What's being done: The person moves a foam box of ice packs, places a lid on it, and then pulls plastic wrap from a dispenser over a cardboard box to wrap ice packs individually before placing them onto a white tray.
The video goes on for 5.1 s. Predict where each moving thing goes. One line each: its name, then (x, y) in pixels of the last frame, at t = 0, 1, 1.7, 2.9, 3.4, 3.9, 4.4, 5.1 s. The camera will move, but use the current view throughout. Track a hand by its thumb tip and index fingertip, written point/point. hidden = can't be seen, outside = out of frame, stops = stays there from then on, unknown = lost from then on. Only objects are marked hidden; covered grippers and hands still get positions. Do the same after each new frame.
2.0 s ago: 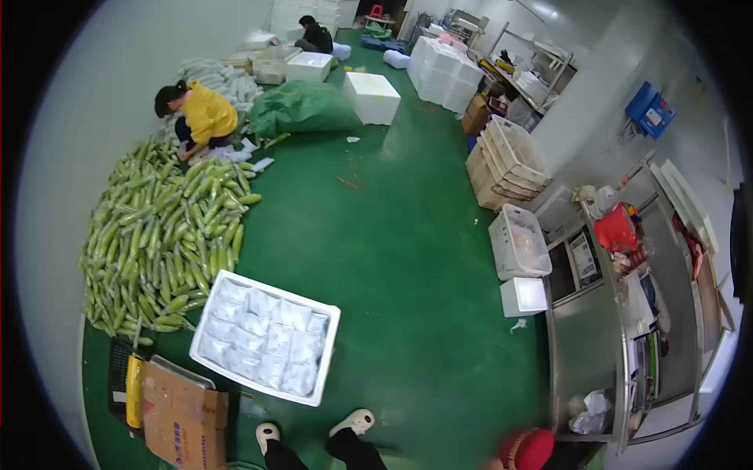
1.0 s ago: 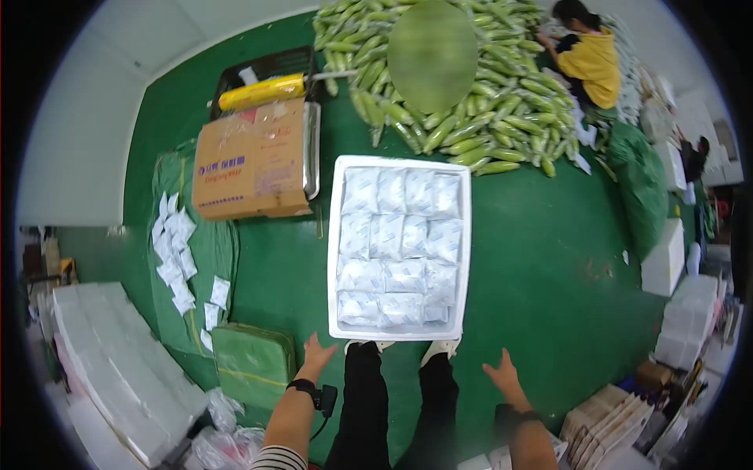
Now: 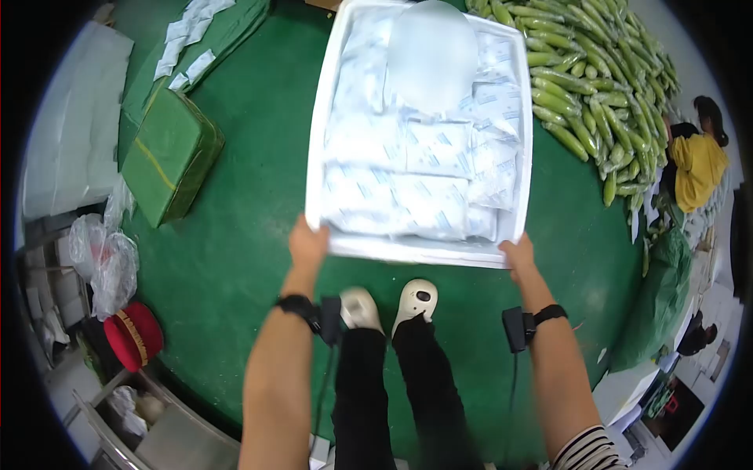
white foam box of ice packs: (419, 132) (426, 229) (461, 302) (461, 302) (461, 302) (446, 271) (445, 280) (449, 279)
left hand: (324, 224)/(311, 214) (380, 311)/(363, 297) (408, 403)/(358, 398) unknown
right hand: (501, 244)/(509, 230) (539, 253)/(539, 241) (540, 358)/(549, 327) unknown

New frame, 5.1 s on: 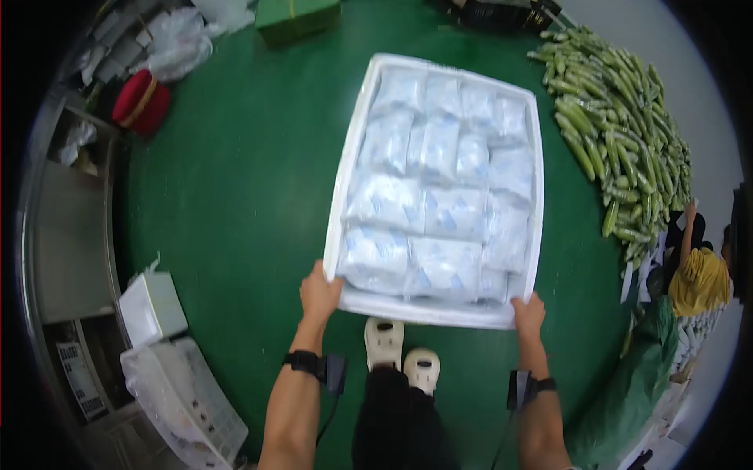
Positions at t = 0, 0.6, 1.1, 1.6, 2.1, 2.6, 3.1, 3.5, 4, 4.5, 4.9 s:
white foam box of ice packs: (437, 188) (439, 201) (460, 201) (449, 246) (448, 234) (445, 230) (436, 259) (406, 287) (399, 304) (397, 314) (393, 324)
left hand: (338, 279)/(327, 266) (334, 276)/(325, 262) (346, 281)/(337, 263) (334, 326)/(323, 307) (360, 396)/(357, 394) (508, 375)/(491, 372) (470, 392)/(453, 394) (304, 381)/(293, 373) (380, 432)/(358, 430) (471, 421)/(453, 419) (440, 438)/(429, 434)
right hand: (514, 299)/(523, 297) (516, 310)/(523, 307) (521, 329)/(526, 327) (507, 364)/(513, 367) (578, 339)/(587, 324) (553, 170)/(545, 151) (562, 190)/(550, 182) (534, 361)/(542, 343) (532, 390)/(536, 382) (525, 263)/(526, 255) (527, 295)/(533, 291)

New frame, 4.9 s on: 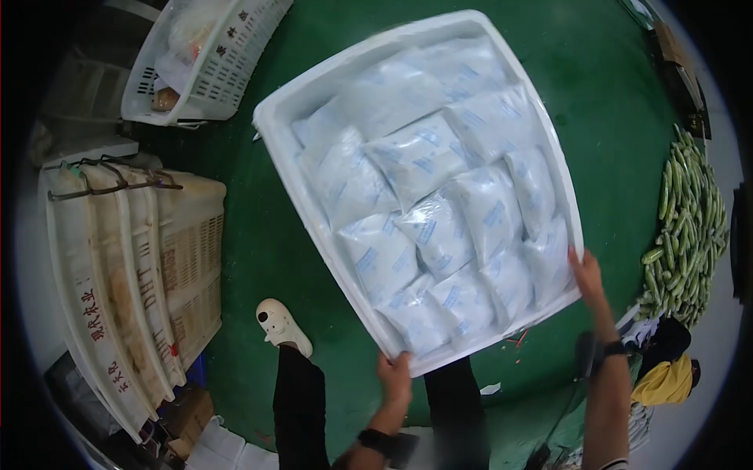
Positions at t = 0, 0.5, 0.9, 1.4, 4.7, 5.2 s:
white foam box of ice packs: (429, 194) (306, 215) (283, 221) (253, 226) hidden hidden
left hand: (402, 352)/(391, 342) (212, 265)/(208, 246) (239, 324)/(237, 320) (311, 347)/(329, 332) unknown
right hand: (567, 251)/(569, 255) (372, 368)/(372, 367) (488, 210)/(513, 194) (428, 79)/(443, 64) unknown

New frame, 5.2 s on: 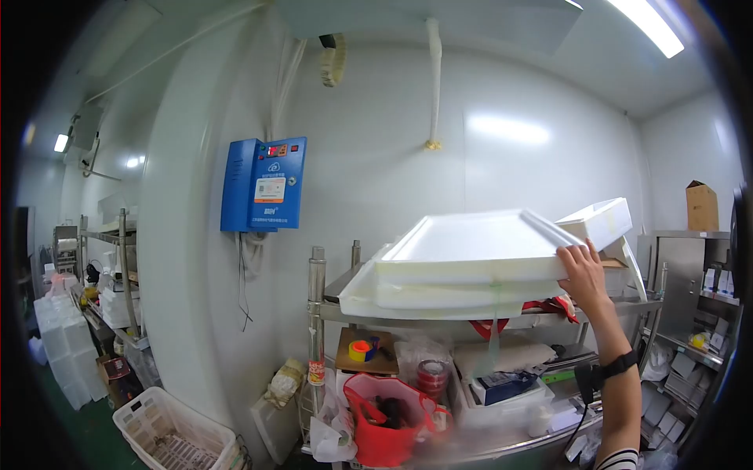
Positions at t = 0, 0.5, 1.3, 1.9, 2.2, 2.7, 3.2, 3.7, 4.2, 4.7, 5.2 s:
white foam lid with tape marks: (505, 204) (523, 130) hidden outside outside hidden hidden outside outside stops

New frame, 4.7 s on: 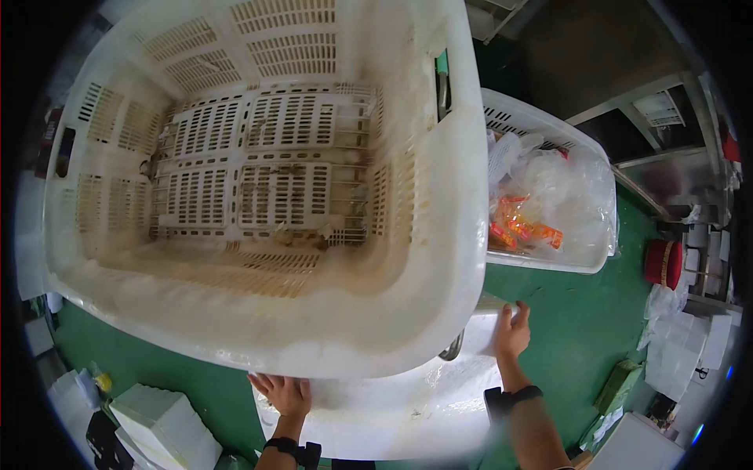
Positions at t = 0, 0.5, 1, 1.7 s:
white foam lid with tape marks: (382, 405) (374, 380) (369, 369) (359, 366)
left hand: (301, 377)/(288, 363) (262, 393)/(248, 380) (258, 430)/(266, 428) (262, 430)/(269, 421)
right hand: (508, 309)/(520, 303) (506, 358)/(523, 348) (494, 409)/(492, 404) (496, 409)/(501, 403)

